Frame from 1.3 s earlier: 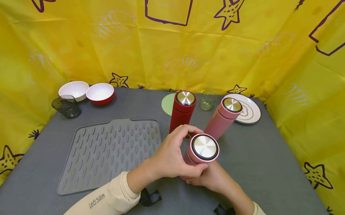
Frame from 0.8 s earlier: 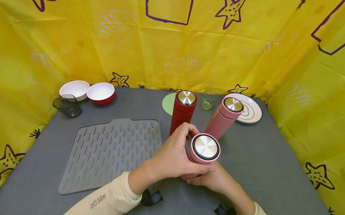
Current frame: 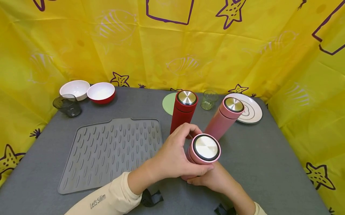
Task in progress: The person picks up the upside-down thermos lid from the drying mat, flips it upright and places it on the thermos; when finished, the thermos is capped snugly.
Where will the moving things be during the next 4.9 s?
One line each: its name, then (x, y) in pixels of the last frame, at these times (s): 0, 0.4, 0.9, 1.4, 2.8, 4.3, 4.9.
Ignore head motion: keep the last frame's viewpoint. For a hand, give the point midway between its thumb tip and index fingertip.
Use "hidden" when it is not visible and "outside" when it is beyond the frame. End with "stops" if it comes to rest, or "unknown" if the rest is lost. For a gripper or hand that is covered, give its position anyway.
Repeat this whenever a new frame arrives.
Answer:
pink thermos lid with silver top: (204, 150) (205, 149) (205, 150) (205, 149) (205, 149) (227, 147) (272, 120)
pink thermos body: (191, 164) (191, 164) (192, 168) (192, 166) (192, 164) (209, 161) (247, 137)
left hand: (205, 153) (205, 150) (205, 151) (206, 152) (204, 150) (175, 168) (166, 174)
right hand: (185, 173) (186, 172) (187, 172) (186, 172) (186, 172) (203, 170) (238, 146)

